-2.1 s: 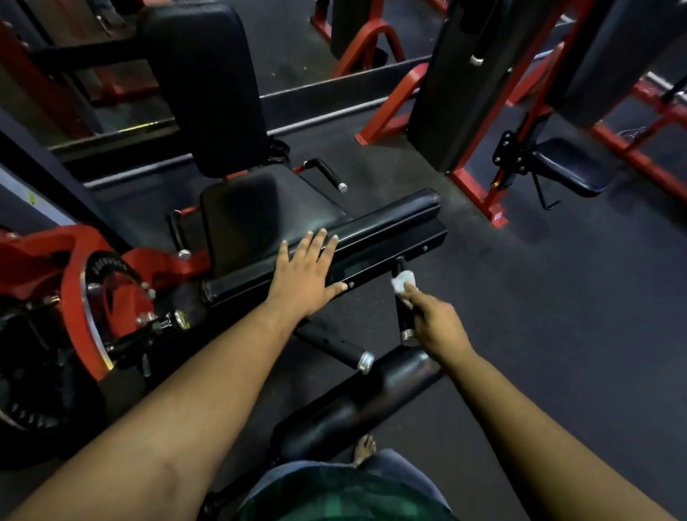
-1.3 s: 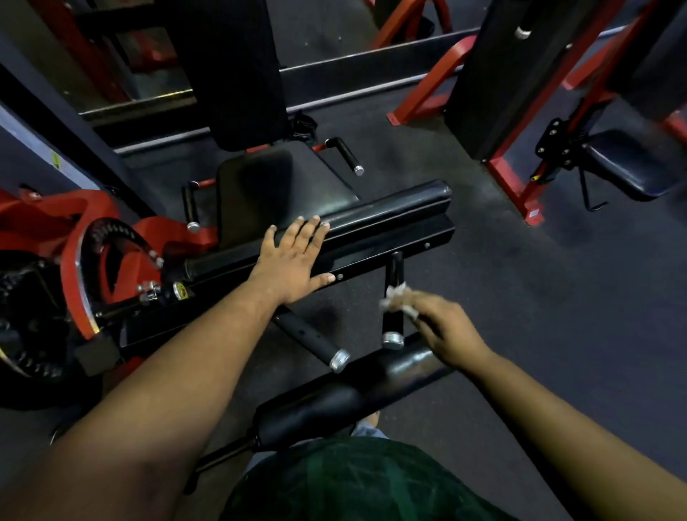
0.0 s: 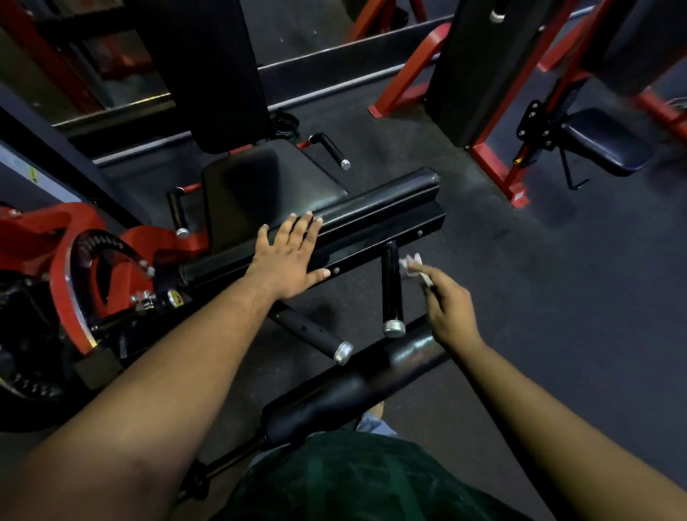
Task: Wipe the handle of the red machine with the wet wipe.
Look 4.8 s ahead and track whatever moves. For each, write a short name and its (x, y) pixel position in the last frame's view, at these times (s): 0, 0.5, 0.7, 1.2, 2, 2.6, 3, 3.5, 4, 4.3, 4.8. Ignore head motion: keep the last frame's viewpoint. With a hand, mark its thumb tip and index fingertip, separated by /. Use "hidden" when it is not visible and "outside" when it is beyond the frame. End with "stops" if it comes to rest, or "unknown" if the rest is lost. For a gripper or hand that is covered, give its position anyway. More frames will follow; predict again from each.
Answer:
white wet wipe: (413, 267) (401, 291) (391, 246) (391, 243) (403, 303) (381, 302) (390, 259) (401, 258) (418, 273) (384, 297) (375, 250)
left hand: (329, 268)/(316, 217) (329, 268)/(316, 216) (330, 268)/(316, 217) (328, 268)/(316, 217) (329, 268)/(316, 217) (329, 268)/(316, 216) (327, 269)/(314, 216) (316, 291)/(294, 245) (311, 300)/(285, 262) (310, 304)/(282, 263) (260, 300)/(229, 252)
right hand: (423, 284)/(410, 266) (411, 301)/(397, 291) (392, 265)/(380, 254) (393, 259)/(383, 244) (408, 329)/(394, 308) (385, 333)/(372, 324) (390, 287)/(375, 277) (395, 270)/(386, 253) (426, 266)/(418, 261) (395, 303)/(380, 297) (387, 273)/(369, 266)

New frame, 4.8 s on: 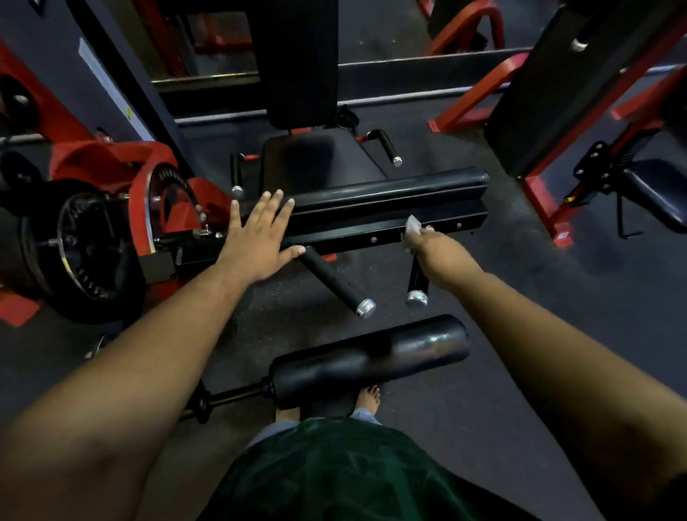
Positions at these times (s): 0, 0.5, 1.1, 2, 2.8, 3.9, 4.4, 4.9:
white wet wipe: (413, 228) (323, 244) (335, 265) (305, 262) (326, 259) (314, 268) (321, 253) (376, 284)
left hand: (302, 245)/(286, 197) (270, 255)/(257, 207) (256, 258)/(244, 212) (253, 257)/(244, 212) (255, 257)/(247, 211) (255, 257)/(248, 212) (256, 257)/(246, 211) (274, 259)/(257, 212)
right hand: (420, 251)/(404, 242) (337, 263)/(319, 247) (347, 275)/(334, 257) (327, 298)/(309, 286) (345, 283)/(325, 264) (331, 308)/(333, 296) (331, 262)/(322, 256) (400, 287)/(384, 289)

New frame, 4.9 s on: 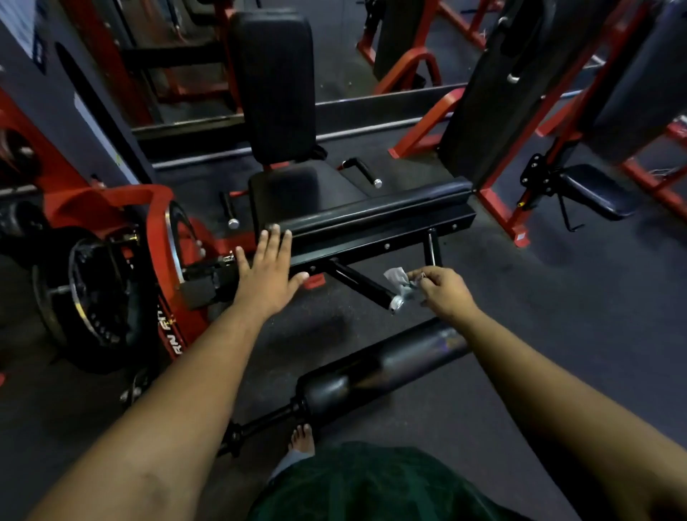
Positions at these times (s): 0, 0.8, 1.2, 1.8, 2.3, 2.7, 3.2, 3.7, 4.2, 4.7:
white wet wipe: (401, 281) (601, 290) (623, 256) (649, 218) (662, 177) (594, 167) (537, 101) (442, 120) (376, 142) (345, 158)
left hand: (306, 272)/(285, 231) (571, 287)/(572, 288) (591, 230)/(581, 236) (630, 231)/(603, 233) (656, 177)/(645, 187) (590, 156)/(592, 161) (519, 90)/(531, 93) (435, 116)/(427, 107) (364, 159)/(351, 158) (347, 173)/(331, 167)
right hand: (424, 281)/(410, 285) (612, 287)/(612, 286) (638, 241)/(639, 251) (659, 202)/(667, 205) (674, 148)/(677, 148) (597, 156)/(585, 160) (543, 95)/(537, 90) (442, 112)/(436, 120) (379, 141)/(371, 140) (349, 158)/(341, 159)

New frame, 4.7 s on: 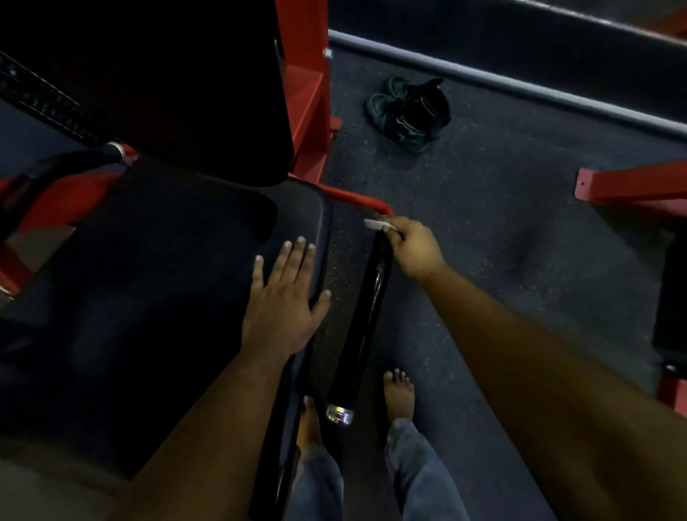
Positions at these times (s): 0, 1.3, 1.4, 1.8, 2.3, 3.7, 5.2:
white wet wipe: (378, 224) (403, 221) (392, 228) (379, 296) (371, 251) (373, 277) (359, 388)
left hand: (326, 289)/(307, 243) (329, 291)/(307, 242) (329, 291)/(306, 242) (329, 291)/(306, 242) (329, 290)/(306, 242) (311, 278)/(297, 244) (315, 279)/(297, 243)
right hand: (387, 230)/(369, 222) (410, 227)/(396, 221) (395, 231)/(381, 228) (389, 313)/(375, 297) (380, 257)/(365, 261) (355, 314)/(345, 310) (373, 397)/(360, 370)

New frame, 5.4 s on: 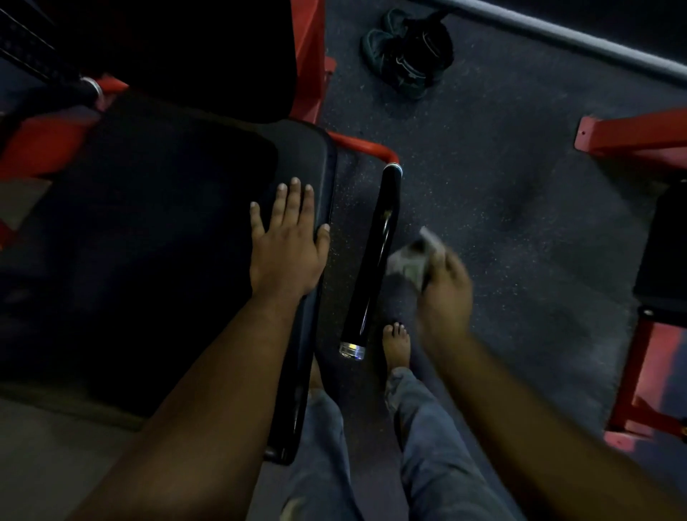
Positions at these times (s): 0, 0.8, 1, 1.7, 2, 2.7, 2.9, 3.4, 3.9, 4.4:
white wet wipe: (414, 258) (369, 322) (414, 219) (372, 249) (385, 172) (379, 176) (374, 192) (369, 243) (362, 278) (397, 176)
right hand: (430, 248)/(419, 239) (377, 365)/(368, 323) (423, 233)/(418, 211) (385, 270)/(369, 251) (394, 175)/(379, 187) (388, 172)/(378, 185) (378, 192)/(376, 207) (391, 248)/(369, 239) (383, 304)/(359, 283) (396, 189)/(385, 182)

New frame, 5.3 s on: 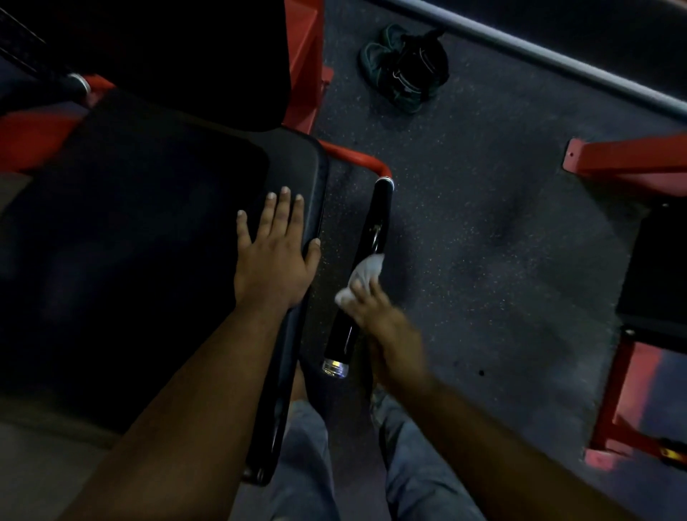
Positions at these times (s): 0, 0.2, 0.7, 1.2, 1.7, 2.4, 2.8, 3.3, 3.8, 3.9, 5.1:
white wet wipe: (362, 279) (359, 324) (362, 284) (371, 247) (402, 251) (413, 223) (387, 232) (384, 191) (347, 313) (338, 330) (15, 53)
left hand: (314, 237)/(292, 195) (314, 238)/(292, 196) (314, 237)/(291, 195) (314, 237)/(291, 196) (313, 238)/(292, 195) (313, 237)/(292, 195) (313, 237)/(291, 195) (307, 235)/(289, 197) (216, 325)/(194, 288) (193, 351)/(168, 316) (24, 240)/outside
right hand: (366, 321)/(346, 289) (374, 349)/(357, 320) (360, 326)/(347, 299) (365, 285)/(350, 258) (409, 290)/(402, 257) (424, 220)/(416, 208) (394, 233)/(378, 222) (394, 197)/(380, 190) (353, 373)/(326, 343) (342, 382)/(317, 357) outside/(7, 52)

